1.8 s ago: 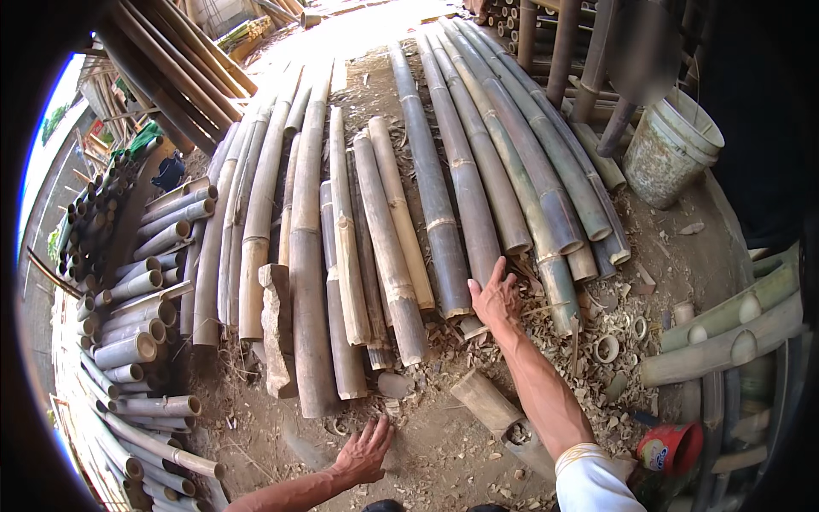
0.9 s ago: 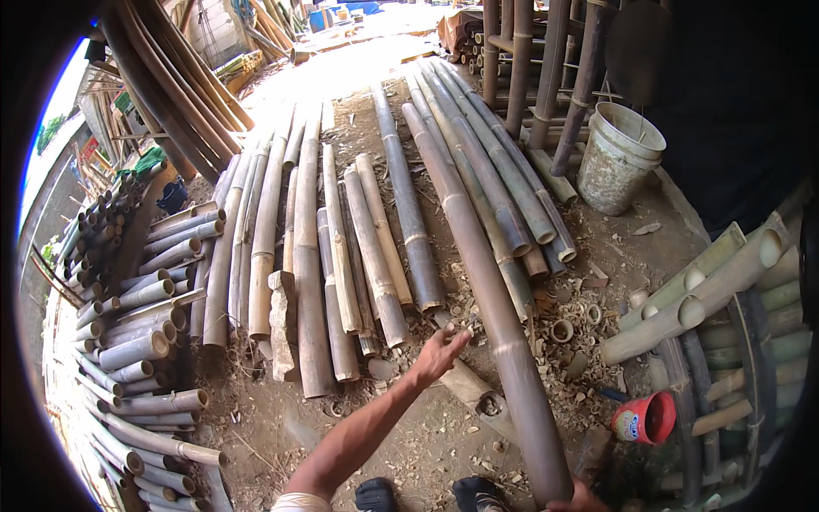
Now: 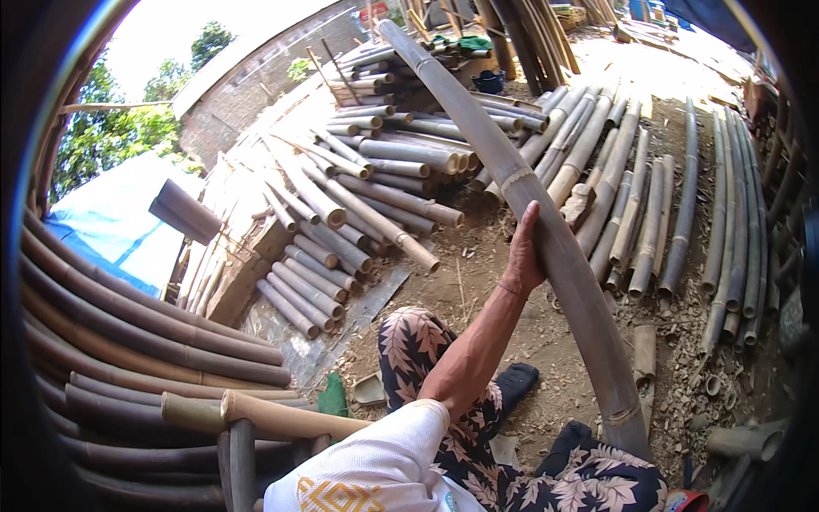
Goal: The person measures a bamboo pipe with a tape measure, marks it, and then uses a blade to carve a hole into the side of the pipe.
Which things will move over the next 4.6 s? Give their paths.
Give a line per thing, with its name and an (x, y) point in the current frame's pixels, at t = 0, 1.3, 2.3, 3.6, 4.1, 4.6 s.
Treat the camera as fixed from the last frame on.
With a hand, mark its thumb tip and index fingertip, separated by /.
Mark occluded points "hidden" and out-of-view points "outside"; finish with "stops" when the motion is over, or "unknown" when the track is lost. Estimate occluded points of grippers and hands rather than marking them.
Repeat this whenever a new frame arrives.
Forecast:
long brown bamboo pole: (537, 218) (617, 381) (611, 400) (621, 394) (635, 398) (635, 398)
tan bamboo support block: (644, 374) (640, 385) (636, 404) stops
black tape measure with green tape: hidden outside outside (623, 445) (582, 427) (557, 427)
left hand: (528, 207)/(560, 218) (545, 383)/(536, 386) (546, 408)/(552, 381) (582, 425)/(592, 385) (586, 425)/(590, 421) (554, 435)/(565, 423)
right hand: (644, 498)/(670, 483) (620, 426)/(650, 421) outside (627, 451)/(638, 441) (584, 437)/(604, 426) (558, 432)/(555, 437)

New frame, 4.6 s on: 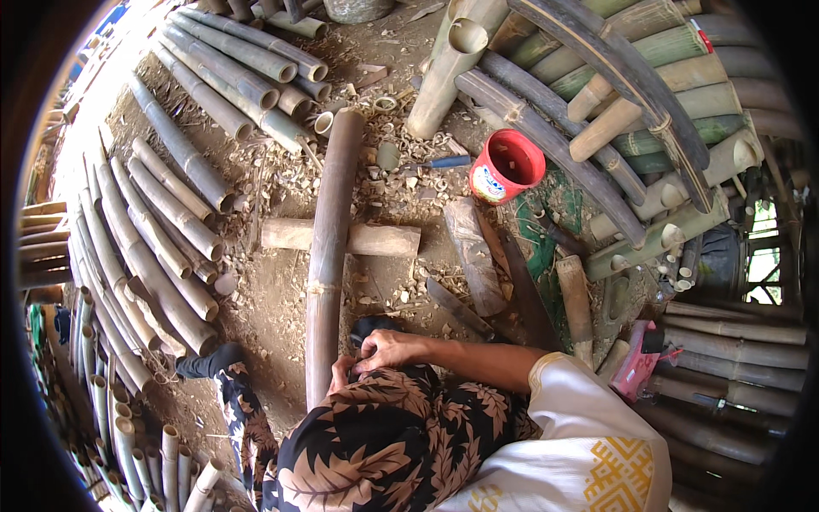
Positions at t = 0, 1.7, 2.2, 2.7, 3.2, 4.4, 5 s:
black tape measure with green tape: (357, 362) (311, 312) (310, 365) (310, 365) (309, 364) (270, 355) (283, 330)
curved dark carving knife: (559, 233) (462, 262) (350, 272) (346, 299) (348, 300) (428, 209) (427, 208)
left hand: (367, 363)/(356, 345) (317, 309)/(309, 307) (315, 358)/(315, 353) (312, 358)/(314, 354) (310, 358)/(312, 355) (272, 346)/(249, 346) (327, 318)/(297, 298)
right hand: (358, 371)/(369, 361) (461, 278)/(457, 248) (368, 281)/(371, 278) (366, 308)/(364, 302) (367, 309)/(367, 301) (422, 214)/(437, 183) (396, 258)/(396, 214)

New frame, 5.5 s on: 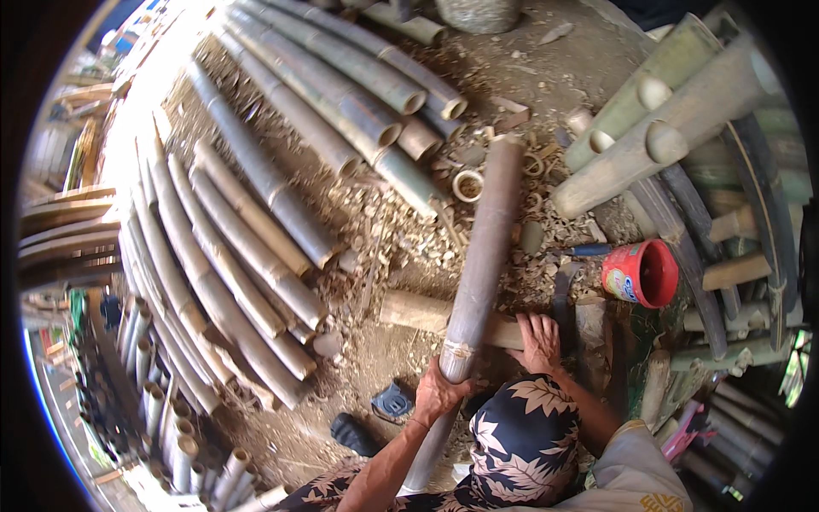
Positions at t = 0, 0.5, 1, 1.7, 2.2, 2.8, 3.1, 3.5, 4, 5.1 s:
black tape measure with green tape: (392, 402) (392, 402) hidden hidden hidden hidden hidden (402, 391) (406, 409) (485, 388)
left hand: (475, 382)/(442, 364) (478, 374)/(458, 347) (475, 360)/(476, 343) (482, 371)/(484, 353) (461, 366)/(443, 343) (456, 394)/(464, 385) (445, 366)/(440, 341) (405, 405)/(392, 378) (406, 431)/(408, 386) (498, 397)/(492, 385)
right hand: (512, 349)/(521, 314) (523, 419)/(550, 405) (454, 493)/(476, 489) (448, 491)/(467, 480) (570, 442)/(593, 421) (569, 428)/(583, 423) (568, 436)/(587, 430) (555, 427)/(581, 416) (440, 412)/(445, 393) (581, 399)/(579, 396)

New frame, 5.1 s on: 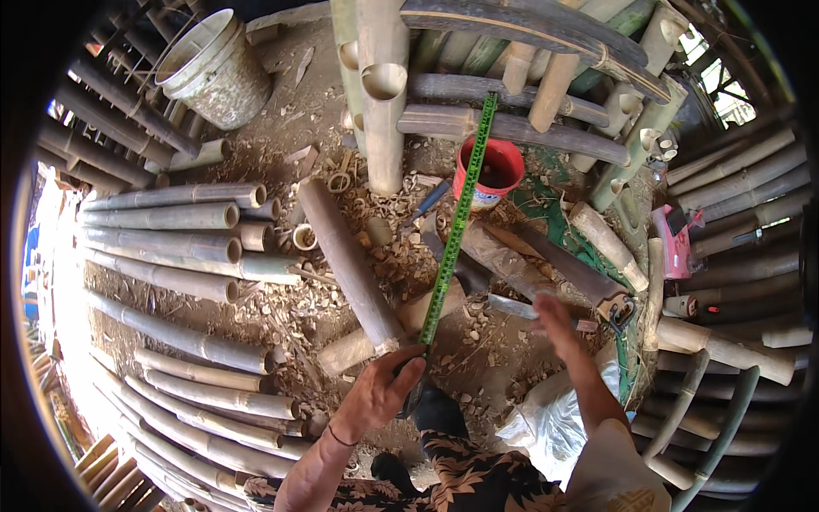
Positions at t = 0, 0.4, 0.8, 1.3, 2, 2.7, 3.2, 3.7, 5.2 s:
black tape measure with green tape: (409, 366) (388, 424) (340, 443) (335, 443) stops
machete with black-banded handle: (522, 308) (522, 308) (522, 308) (548, 314) (501, 333) (431, 356) (409, 359) stops
short light-brown bamboo tube: hidden hidden hidden hidden hidden (290, 453) (291, 436) (288, 457) (348, 376)
short dark bamboo tube with a pale node ring: hidden hidden hidden hidden hidden (192, 442) (192, 442) (192, 442) (250, 411)
left hand: (419, 364)/(417, 359) (398, 429)/(387, 410) (348, 443)/(327, 425) (347, 415)/(340, 403) (386, 435)/(379, 423) (313, 404)/(276, 400) (301, 430)/(298, 441) (330, 458)/(334, 451) (252, 415)/(273, 396)
right hand: (536, 304)/(536, 302) (496, 348)/(494, 337) (477, 290)/(485, 283) (576, 334)/(579, 318) (547, 196)/(556, 186) (484, 347)/(491, 326) (494, 348)/(495, 324) (389, 404)/(383, 374) (369, 397)/(362, 364)

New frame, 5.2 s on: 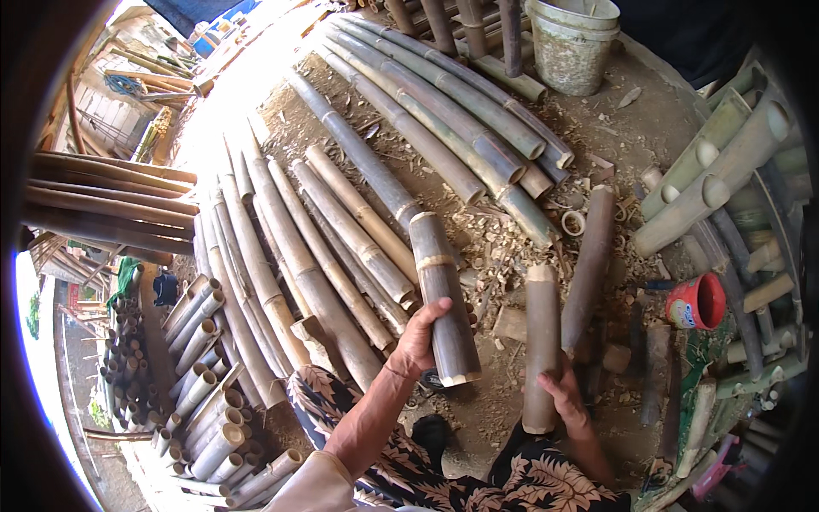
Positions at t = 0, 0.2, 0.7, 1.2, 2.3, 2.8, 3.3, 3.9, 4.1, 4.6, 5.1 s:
short light-brown bamboo tube: (541, 348) (538, 346) (505, 356) (515, 365) (511, 373) (517, 371) (510, 354) (493, 255) stops
short dark bamboo tube with a pale node ring: (443, 298) (467, 336) (466, 352) (483, 362) (486, 369) (486, 367) (468, 353) (448, 383) (492, 345) (521, 338) (561, 372)
left hand: (445, 303)/(461, 304) (480, 348)/(478, 335) (478, 369)/(473, 335) (481, 355)/(490, 351) (484, 371)/(493, 357) (490, 370)/(496, 358) (468, 349)/(475, 347) (456, 362)/(480, 395) (451, 284)/(497, 291) (548, 327)/(527, 292) (540, 411)/(527, 348)
right hand: (540, 377)/(545, 349) (537, 371)/(542, 344) (520, 385)/(506, 357) (514, 363)/(521, 334) (512, 370)/(514, 346) (516, 370)/(515, 347) (495, 347)/(511, 326) (496, 406)/(493, 357) (485, 426)/(500, 379) (542, 393)/(571, 367) (567, 420)/(588, 407)

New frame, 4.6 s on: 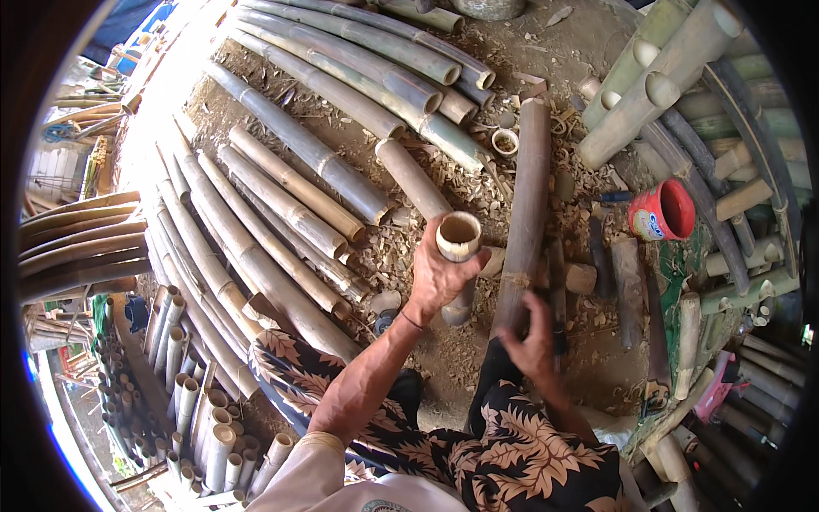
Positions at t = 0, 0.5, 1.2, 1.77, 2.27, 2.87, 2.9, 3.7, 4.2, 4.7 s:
machete with black-banded handle: (558, 297) (557, 298) (635, 295) (575, 286) (602, 315) (596, 334) (596, 338) (631, 312) (481, 201) (414, 226)
short dark bamboo tube with a pale node ring: (457, 269) (479, 308) (504, 310) (504, 310) (505, 311) (497, 310) (497, 309) (384, 175) (383, 143) (383, 143)
left hand: (487, 253)/(458, 219) (487, 350)/(450, 278) (511, 358)/(480, 286) (513, 360)/(490, 284) (515, 361)/(492, 290) (511, 354)/(491, 278) (511, 354)/(490, 278) (424, 202)/(437, 167) (466, 247)/(461, 251) (405, 275)/(398, 286)
right hand: (504, 327)/(530, 295) (543, 352)/(563, 335) (609, 348)/(609, 341) (586, 307)/(599, 305) (619, 332)/(632, 325) (618, 351)/(630, 345) (616, 351)/(629, 345) (628, 357)/(649, 317) (618, 308)/(652, 289) (684, 366)/(714, 362)

